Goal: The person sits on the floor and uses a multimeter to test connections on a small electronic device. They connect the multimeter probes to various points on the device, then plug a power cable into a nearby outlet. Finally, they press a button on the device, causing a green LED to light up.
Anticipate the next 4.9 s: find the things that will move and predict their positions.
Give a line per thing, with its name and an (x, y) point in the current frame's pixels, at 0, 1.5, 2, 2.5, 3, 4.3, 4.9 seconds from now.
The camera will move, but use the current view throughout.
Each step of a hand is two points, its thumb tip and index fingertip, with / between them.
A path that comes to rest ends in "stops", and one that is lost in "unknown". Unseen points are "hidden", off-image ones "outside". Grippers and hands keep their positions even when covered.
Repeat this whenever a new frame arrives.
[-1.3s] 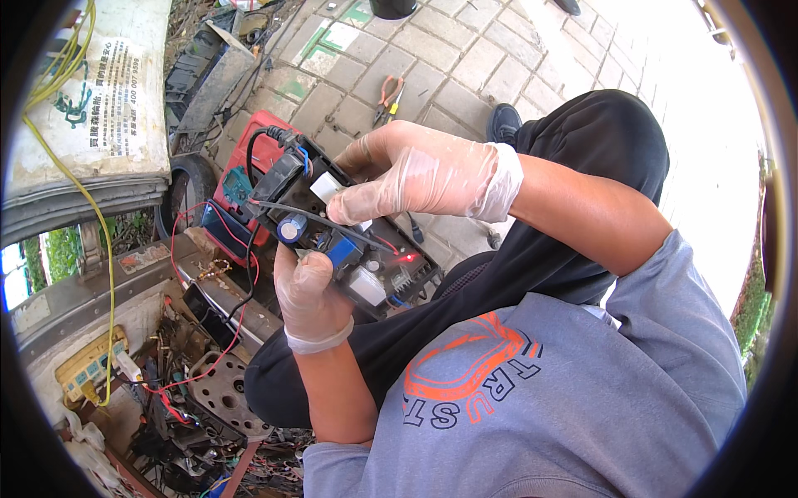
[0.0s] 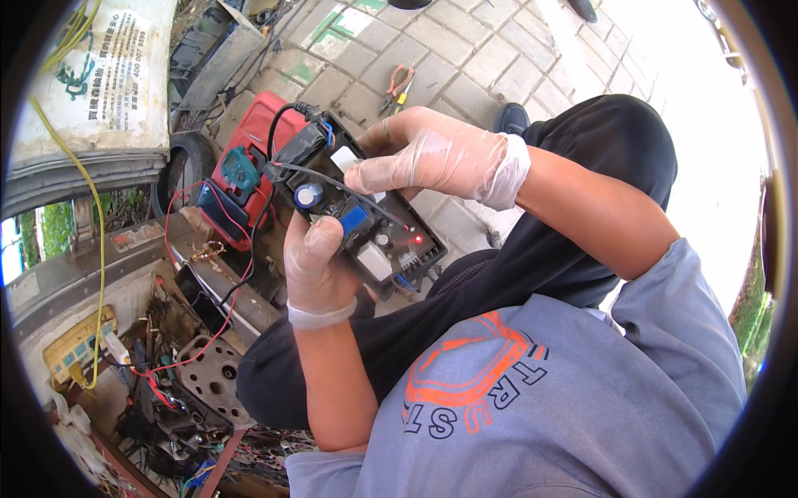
left hand: (330, 225)/(348, 166) (322, 220)/(348, 159) (330, 210)/(343, 153) (331, 217)/(335, 153) (328, 218)/(338, 153) (379, 248)/(327, 170) (386, 250)/(333, 160)
right hand: (343, 180)/(355, 176) (341, 176)/(347, 168) (350, 156)/(358, 167) (347, 146)/(360, 173) (351, 151)/(356, 168) (375, 179)/(348, 153) (386, 193)/(360, 139)

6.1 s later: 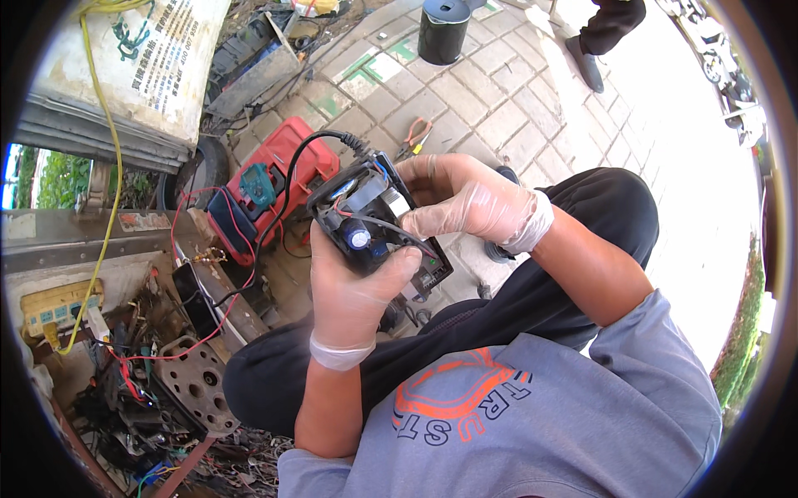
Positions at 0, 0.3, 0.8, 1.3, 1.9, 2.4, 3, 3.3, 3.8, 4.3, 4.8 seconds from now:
left hand: (415, 250)/(358, 196) (415, 246)/(358, 198) (404, 254)/(354, 192) (398, 252)/(360, 193) (397, 253)/(363, 193) (399, 255)/(364, 192) (398, 255)/(363, 194) (399, 256)/(364, 192) (398, 257)/(363, 193) (389, 254)/(357, 192) (392, 256)/(360, 194)
right hand: (403, 228)/(380, 188) (400, 222)/(376, 186) (398, 219)/(376, 186) (397, 226)/(378, 196) (399, 223)/(386, 205) (401, 224)/(388, 206) (400, 224)/(385, 207) (403, 224)/(387, 206) (402, 224)/(388, 206) (397, 218)/(381, 192) (397, 223)/(381, 199)

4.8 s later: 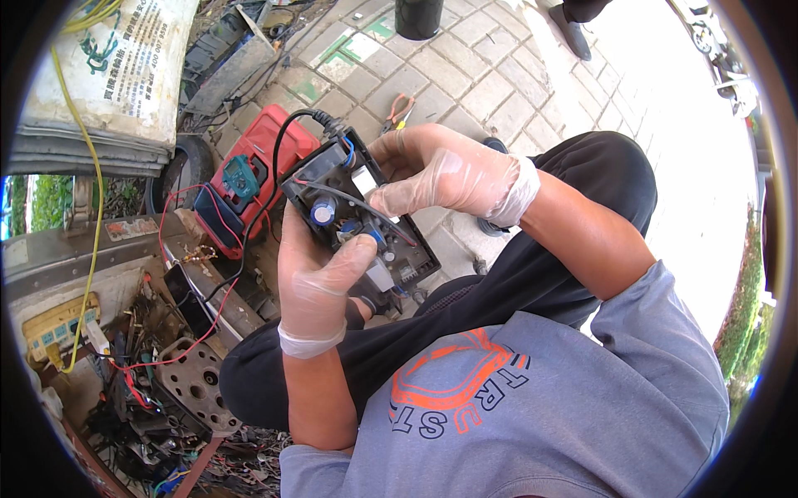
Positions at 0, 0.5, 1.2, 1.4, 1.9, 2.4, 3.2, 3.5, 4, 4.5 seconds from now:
left hand: (369, 240)/(333, 176) (357, 245)/(332, 173) (315, 220)/(325, 167) (313, 217)/(324, 168) (316, 216)/(326, 168) (316, 217)/(325, 169) (256, 203)/(334, 160) (255, 203)/(341, 158) (247, 204)/(344, 155) (258, 205)/(334, 163)

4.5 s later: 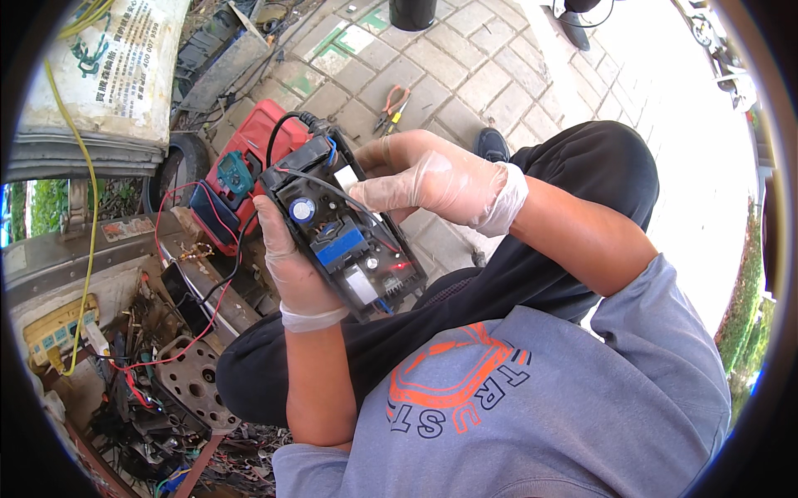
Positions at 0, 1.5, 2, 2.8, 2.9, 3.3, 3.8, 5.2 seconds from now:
open black battery charger with exposed circuit board: (342, 224) (356, 211) (358, 210) (357, 209) (358, 209) (349, 217) (343, 220) (268, 182)
left hand: (246, 202)/(323, 156) (362, 219)/(333, 167) (358, 217)/(331, 168) (356, 218)/(333, 167) (356, 221)/(334, 167) (247, 210)/(321, 154) (236, 234)/(319, 153) (219, 235)/(233, 126)
right hand: (347, 192)/(342, 185) (350, 243)/(335, 178) (352, 244)/(334, 181) (353, 243)/(334, 185) (352, 242)/(334, 184) (371, 143)/(341, 167) (370, 161)/(349, 150) (344, 256)/(332, 106)

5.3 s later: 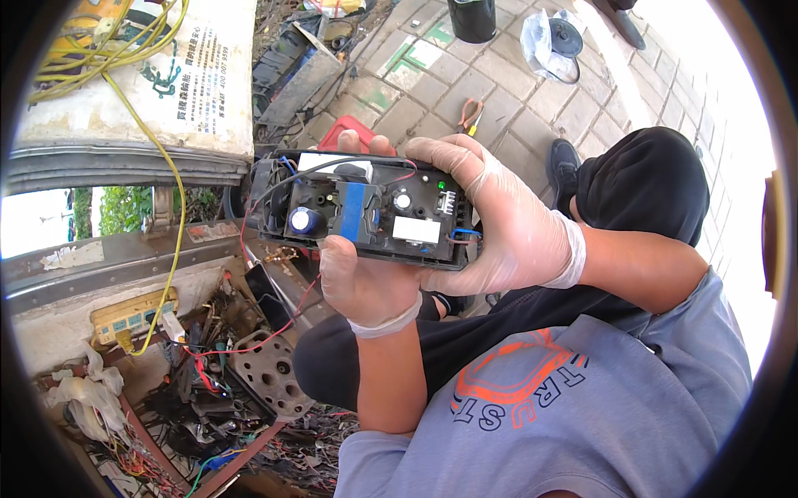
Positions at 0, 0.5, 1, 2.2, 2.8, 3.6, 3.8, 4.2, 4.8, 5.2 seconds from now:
left hand: (326, 243)/(327, 147) (325, 240)/(324, 152) (325, 243)/(328, 152) (336, 247)/(340, 176) (336, 240)/(336, 186) (360, 234)/(357, 187) (362, 237)/(355, 187) (355, 231)/(354, 180) (343, 247)/(340, 183) (333, 240)/(344, 182)
right hand: (429, 269)/(414, 144) (425, 272)/(414, 152) (432, 266)/(416, 150) (438, 251)/(419, 148) (449, 151)/(431, 183) (446, 150)/(429, 170) (446, 145)/(429, 169) (445, 143)/(428, 169) (448, 137)/(427, 165) (447, 141)/(428, 172)

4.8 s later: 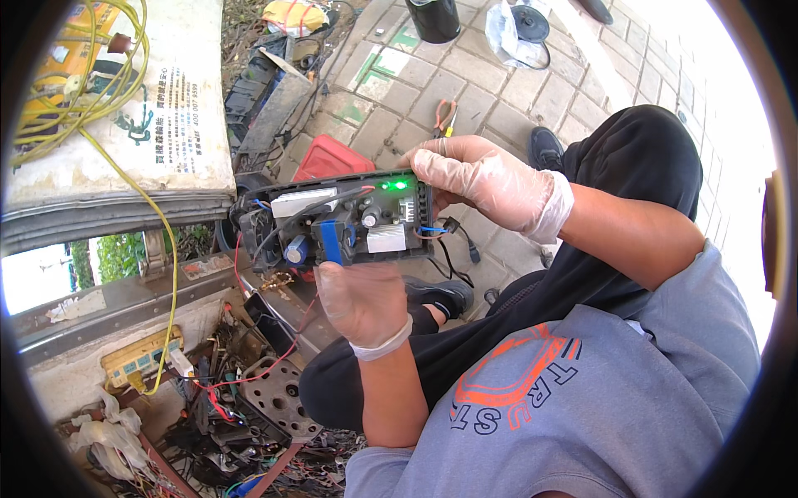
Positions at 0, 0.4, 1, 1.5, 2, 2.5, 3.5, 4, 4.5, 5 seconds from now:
open black battery charger with exposed circuit board: (339, 222) (339, 221) (384, 230) (421, 233) (419, 226) (416, 228) (384, 210) (379, 226) (387, 228) (292, 267)
left hand: (321, 275)/(312, 211) (311, 269)/(316, 210) (331, 252)/(362, 206) (382, 269)/(409, 202) (355, 261)/(400, 198) (393, 248)/(406, 201) (344, 229)/(375, 188) (314, 254)/(343, 193) (295, 267)/(340, 184) (255, 306)/(264, 231)
right hand: (407, 152)/(395, 181) (407, 156)/(397, 187) (409, 93)/(384, 127) (411, 146)/(400, 182) (408, 136)/(390, 172) (405, 139)/(387, 180) (432, 294)/(403, 254) (431, 233)/(410, 187) (426, 201)/(413, 169) (432, 110)/(442, 110)

